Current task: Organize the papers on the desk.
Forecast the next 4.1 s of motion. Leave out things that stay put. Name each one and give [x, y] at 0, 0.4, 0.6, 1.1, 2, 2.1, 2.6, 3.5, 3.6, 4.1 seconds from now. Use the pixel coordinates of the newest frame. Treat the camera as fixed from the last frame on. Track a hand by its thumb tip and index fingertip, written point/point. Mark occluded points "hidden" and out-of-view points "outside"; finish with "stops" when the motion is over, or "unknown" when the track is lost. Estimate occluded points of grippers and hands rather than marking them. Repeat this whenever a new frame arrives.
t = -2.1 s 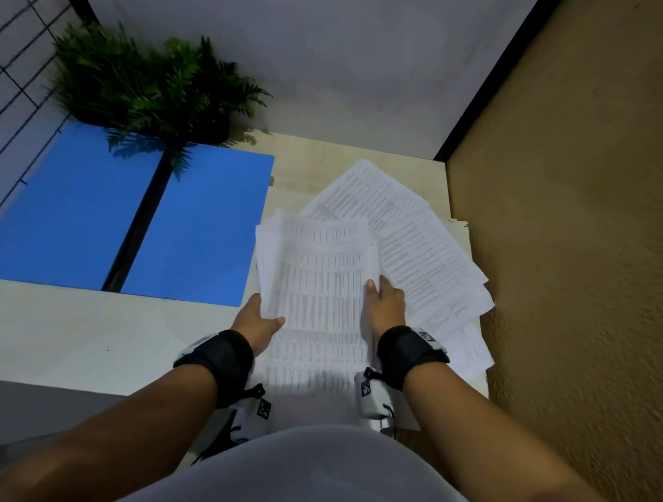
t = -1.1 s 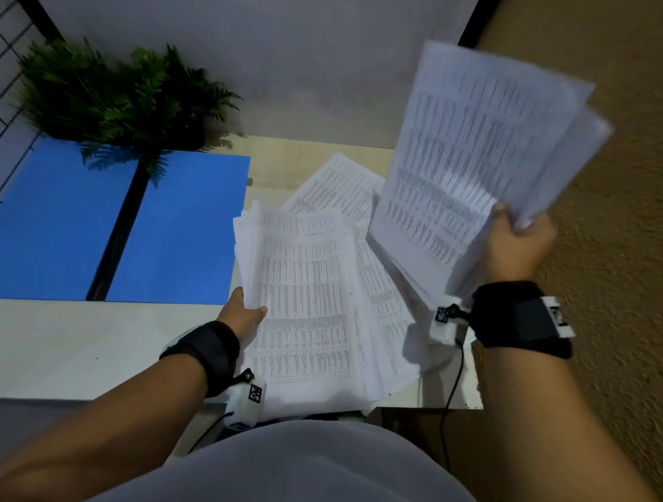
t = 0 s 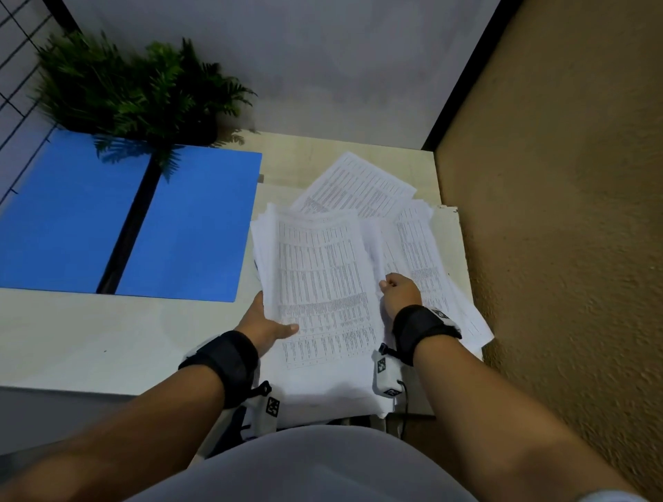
stack of printed white papers: [323, 302] [318, 289] [329, 292] [355, 303] [403, 293] [416, 280] [383, 290] [327, 296] stops
left hand: [303, 329]/[288, 294] [284, 315]/[282, 296] [295, 315]/[289, 298] [281, 251]/[264, 252] [285, 221]/[283, 222] [286, 261]/[281, 265] [289, 293]/[269, 298] [302, 302]/[273, 293] [288, 305]/[270, 297] [278, 289]/[271, 287]
right hand: [387, 288]/[391, 291] [405, 296]/[408, 290] [390, 314]/[385, 319] [392, 314]/[396, 298] [432, 315]/[438, 307] [439, 307]/[447, 296] [421, 300]/[427, 291] [361, 283]/[365, 269] [382, 270]/[399, 257] [433, 283]/[429, 279]

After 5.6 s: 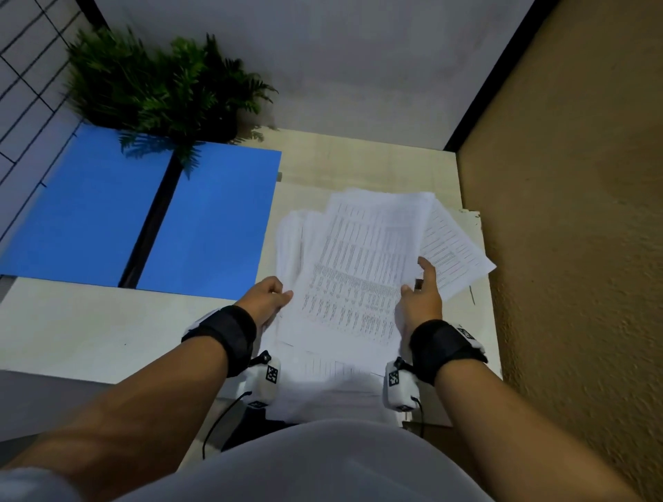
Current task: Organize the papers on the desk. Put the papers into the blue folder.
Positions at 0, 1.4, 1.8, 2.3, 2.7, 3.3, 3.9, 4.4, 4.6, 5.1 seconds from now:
stack of printed white papers: [342, 295] [344, 309] [350, 308] [411, 221] [402, 216] [406, 233] [404, 236] stops
left hand: [290, 293]/[274, 297] [298, 286]/[291, 280] [313, 272]/[295, 280] [350, 258]/[350, 234] [360, 228]/[345, 188] [369, 227]/[348, 171] [354, 163]/[335, 137] [362, 142]/[356, 126] [356, 142]/[361, 129] [319, 136]/[329, 147]
right hand: [407, 292]/[413, 259] [545, 197]/[553, 183] [395, 302]/[421, 302] [424, 282]/[431, 254] [439, 237]/[460, 209] [474, 233]/[600, 176] [511, 215]/[517, 190] [507, 204]/[505, 188] [504, 209]/[504, 190] [503, 212]/[514, 183]

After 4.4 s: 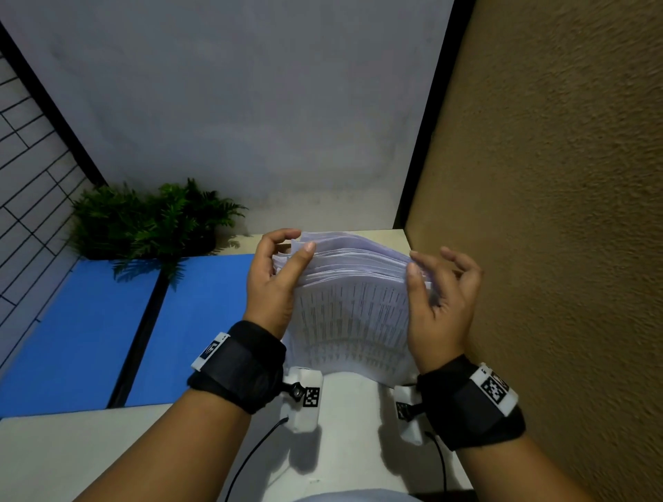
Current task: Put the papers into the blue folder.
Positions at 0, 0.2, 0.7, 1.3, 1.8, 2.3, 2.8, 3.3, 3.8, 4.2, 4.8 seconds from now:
stack of printed white papers: [352, 308] [350, 308] [350, 308] [348, 307] [351, 304] [355, 307] [354, 305] [350, 304] [346, 298] [344, 296] [346, 292]
left hand: [307, 245]/[302, 235] [303, 245]/[305, 236] [278, 245]/[285, 252] [289, 245]/[293, 257] [318, 289]/[287, 238] [330, 309]/[311, 268] [328, 302]/[314, 268] [331, 310]/[315, 274] [333, 305]/[306, 264] [301, 242]/[292, 229] [326, 275]/[287, 227]
right hand: [414, 269]/[413, 258] [413, 272]/[411, 260] [414, 274]/[417, 254] [400, 274]/[405, 257] [392, 279]/[405, 259] [391, 293]/[406, 275] [399, 286]/[426, 268] [391, 288]/[421, 255] [382, 283]/[430, 232] [390, 268]/[398, 246] [392, 262]/[400, 244]

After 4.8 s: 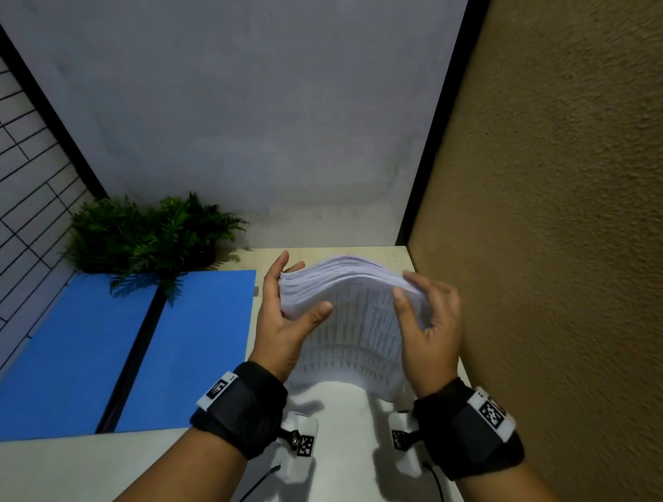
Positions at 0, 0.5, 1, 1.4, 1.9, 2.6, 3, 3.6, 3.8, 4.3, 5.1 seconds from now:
stack of printed white papers: [350, 323] [354, 324] [352, 321] [358, 327] [358, 327] [340, 318] [344, 319] [347, 335] [341, 336] [347, 334] [345, 320]
left hand: [331, 307]/[290, 252] [338, 317]/[290, 260] [338, 312]/[326, 289] [329, 323]/[314, 288] [336, 325]/[318, 289] [332, 320]/[311, 290] [330, 319]/[315, 294] [323, 321]/[313, 295] [326, 328]/[314, 303] [318, 322]/[315, 307] [274, 312]/[271, 300]
right hand: [399, 293]/[407, 273] [403, 284]/[409, 272] [371, 318]/[389, 294] [393, 316]/[420, 282] [386, 313]/[426, 281] [361, 322]/[382, 293] [368, 323]/[382, 300] [376, 311]/[422, 266] [381, 295]/[392, 280] [370, 331]/[383, 313] [424, 322]/[438, 309]

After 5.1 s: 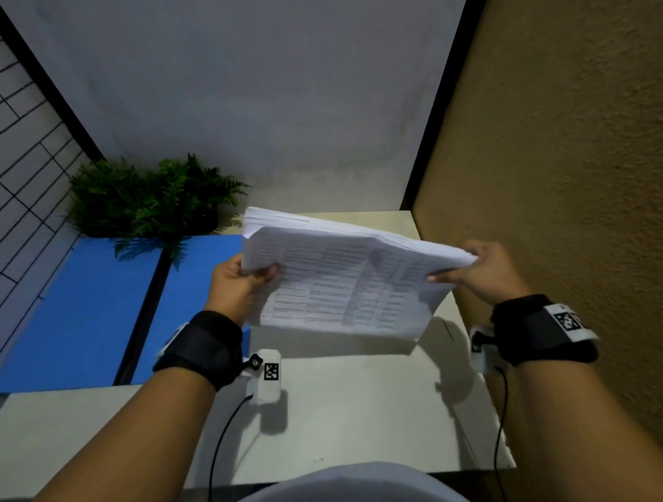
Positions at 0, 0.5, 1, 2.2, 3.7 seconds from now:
stack of printed white papers: [350, 277] [355, 304] [346, 319] [236, 293] hidden
blue folder with black spine: [148, 313] [148, 313] [148, 313] [146, 349] [201, 342]
left hand: [279, 269]/[275, 258] [302, 307]/[286, 285] [293, 317]/[282, 295] [157, 424]/[144, 426] [174, 361]/[158, 354]
right hand: [429, 280]/[443, 266] [405, 313]/[424, 297] [429, 320]/[431, 303] [258, 322]/[266, 313] [248, 331]/[261, 342]

